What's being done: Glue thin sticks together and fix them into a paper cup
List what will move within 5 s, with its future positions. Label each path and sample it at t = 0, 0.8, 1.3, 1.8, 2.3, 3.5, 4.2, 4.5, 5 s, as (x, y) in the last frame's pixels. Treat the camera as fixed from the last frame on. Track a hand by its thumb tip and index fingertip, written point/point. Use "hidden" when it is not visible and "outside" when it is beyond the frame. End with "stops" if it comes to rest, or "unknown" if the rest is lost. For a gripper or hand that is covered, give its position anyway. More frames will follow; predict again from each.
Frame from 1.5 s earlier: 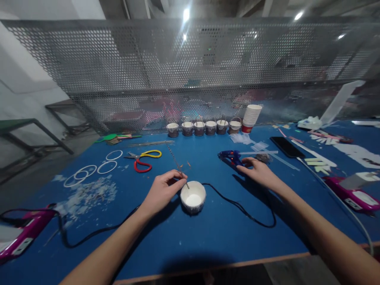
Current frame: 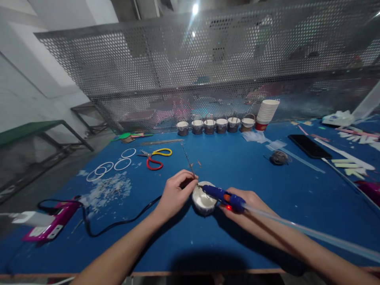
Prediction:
blue hot glue gun: (226, 198) (221, 197) (220, 197) (220, 196) (221, 195) (223, 188) stops
thin brown stick: (191, 166) (190, 167) (190, 167) (189, 167) (189, 168) (186, 172) stops
right hand: (225, 206)/(227, 211) (218, 203)/(221, 213) (217, 202)/(219, 212) (217, 201)/(217, 211) (219, 200)/(215, 209) (217, 196)/(216, 207) (216, 193)/(227, 208) (218, 196)/(229, 211) (218, 198)/(220, 209)

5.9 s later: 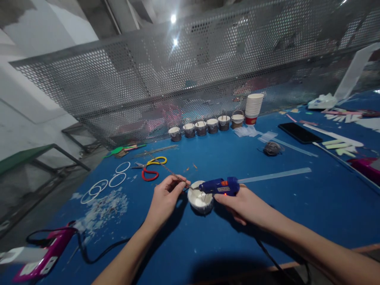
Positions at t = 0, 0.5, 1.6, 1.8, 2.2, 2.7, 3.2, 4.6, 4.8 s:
blue hot glue gun: (221, 187) (219, 189) (222, 192) (223, 192) (220, 196) (221, 196) (221, 197) (213, 193) (213, 193)
thin brown stick: (178, 177) (180, 177) (181, 178) (181, 177) (183, 173) (183, 174) (185, 174) (188, 179) (188, 180)
left hand: (186, 181)/(186, 183) (187, 182)/(186, 184) (189, 184)/(188, 186) (190, 185)/(190, 188) (192, 185)/(193, 186) stops
right hand: (216, 197)/(223, 212) (215, 197)/(218, 211) (220, 201)/(223, 215) (220, 202)/(223, 215) (219, 204)/(216, 211) (219, 204)/(216, 213) (218, 204)/(216, 212) (213, 199)/(211, 208) (212, 199)/(211, 209)

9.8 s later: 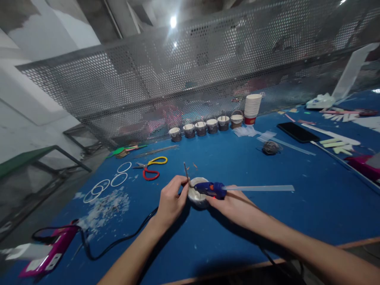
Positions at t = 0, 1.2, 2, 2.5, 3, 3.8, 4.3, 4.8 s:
blue hot glue gun: (211, 190) (210, 186) (204, 179) (210, 182) (211, 185) (215, 184) (213, 188) (210, 187)
right hand: (209, 195)/(208, 204) (211, 195)/(213, 204) (206, 191)/(206, 195) (207, 190)/(206, 198) (209, 191)/(213, 201) (213, 192)/(213, 199) (215, 195)/(214, 201) (210, 193)/(207, 200)

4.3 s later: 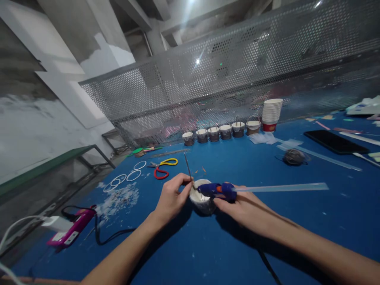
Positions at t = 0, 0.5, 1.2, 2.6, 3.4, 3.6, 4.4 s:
blue hot glue gun: (218, 191) (214, 189) (216, 187) (216, 184) stops
right hand: (219, 198)/(217, 205) (213, 195)/(210, 202) (215, 195)/(214, 205) (215, 192)/(217, 204) (216, 192)/(223, 207) (216, 193)/(220, 207) (216, 193)/(223, 205)

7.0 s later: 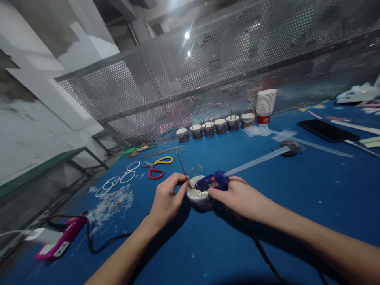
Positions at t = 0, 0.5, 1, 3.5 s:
blue hot glue gun: (213, 182) (234, 157) (240, 158) (242, 168)
right hand: (213, 191)/(225, 205) (229, 161)/(233, 183) (234, 162)/(233, 166) (274, 229)/(258, 219)

